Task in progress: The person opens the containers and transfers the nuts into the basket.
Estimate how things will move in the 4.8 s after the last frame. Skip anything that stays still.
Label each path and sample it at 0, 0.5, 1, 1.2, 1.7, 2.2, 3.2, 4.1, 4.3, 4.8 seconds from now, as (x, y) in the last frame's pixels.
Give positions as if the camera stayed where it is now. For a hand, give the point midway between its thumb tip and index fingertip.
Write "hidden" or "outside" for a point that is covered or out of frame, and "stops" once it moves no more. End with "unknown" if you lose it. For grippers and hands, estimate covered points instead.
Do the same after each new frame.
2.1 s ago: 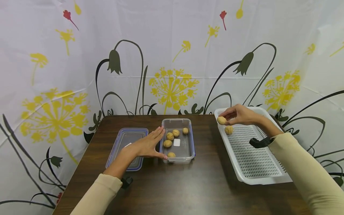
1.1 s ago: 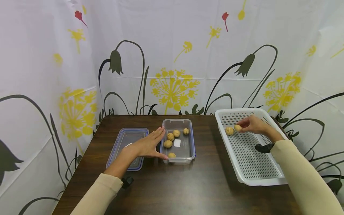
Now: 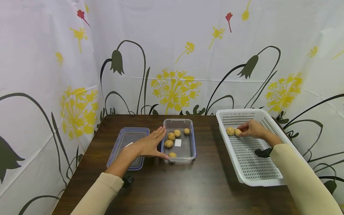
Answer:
right hand: (230, 132) (228, 126) (220, 123) (215, 123) (198, 128) (181, 135) (169, 152) stops

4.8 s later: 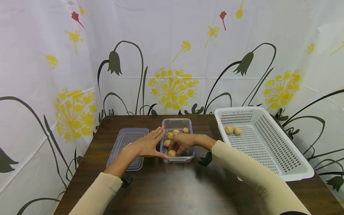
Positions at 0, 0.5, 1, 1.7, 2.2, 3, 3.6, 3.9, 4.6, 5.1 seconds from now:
walnut: (172, 153) (176, 146) (182, 142) (197, 134) (213, 127) (236, 122) (245, 128) (245, 130) stops
right hand: (167, 153) (169, 146) (175, 142) (191, 134) (206, 127) (230, 123) (237, 129) (237, 131) (235, 131) (231, 123)

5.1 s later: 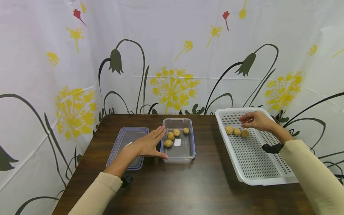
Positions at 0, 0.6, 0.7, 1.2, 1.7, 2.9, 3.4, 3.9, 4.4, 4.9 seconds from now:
right hand: (232, 123) (220, 120) (217, 120) (203, 124) (188, 129) (167, 142) (165, 144) (164, 146) (162, 149) (163, 149)

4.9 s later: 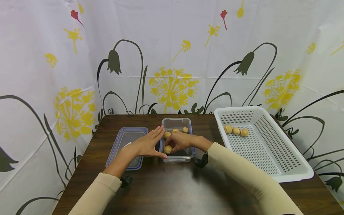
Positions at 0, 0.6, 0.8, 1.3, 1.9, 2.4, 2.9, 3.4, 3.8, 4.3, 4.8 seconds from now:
walnut: (168, 149) (171, 145) (174, 143) (185, 136) (202, 127) (220, 125) (234, 134) (232, 140) (231, 143) stops
right hand: (162, 149) (165, 144) (167, 141) (179, 134) (196, 127) (213, 124) (226, 132) (225, 140) (224, 142) (224, 136) (213, 127)

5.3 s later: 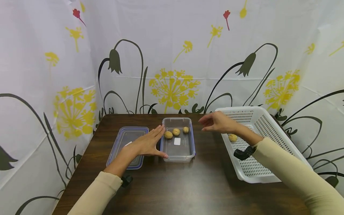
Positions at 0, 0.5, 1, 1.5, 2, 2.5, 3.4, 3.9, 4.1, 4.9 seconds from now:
walnut: (168, 135) (168, 135) (168, 135) (168, 135) (168, 140) (167, 143) (171, 143) (177, 140) (181, 139) (206, 131)
right hand: (194, 127) (179, 129) (167, 134) (164, 136) (164, 140) (163, 143) (165, 143) (172, 140) (175, 138) (199, 131)

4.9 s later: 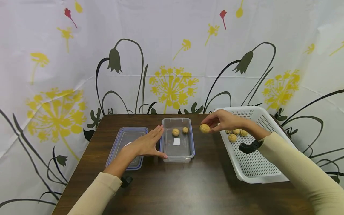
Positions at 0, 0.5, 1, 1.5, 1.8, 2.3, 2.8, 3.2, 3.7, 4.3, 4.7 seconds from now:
walnut: (205, 128) (225, 123) (241, 130) (241, 136) (241, 139) stops
right hand: (199, 128) (219, 124) (233, 130) (234, 137) (233, 139) (232, 133) (223, 123) (208, 121) (188, 122) (174, 127) (171, 131)

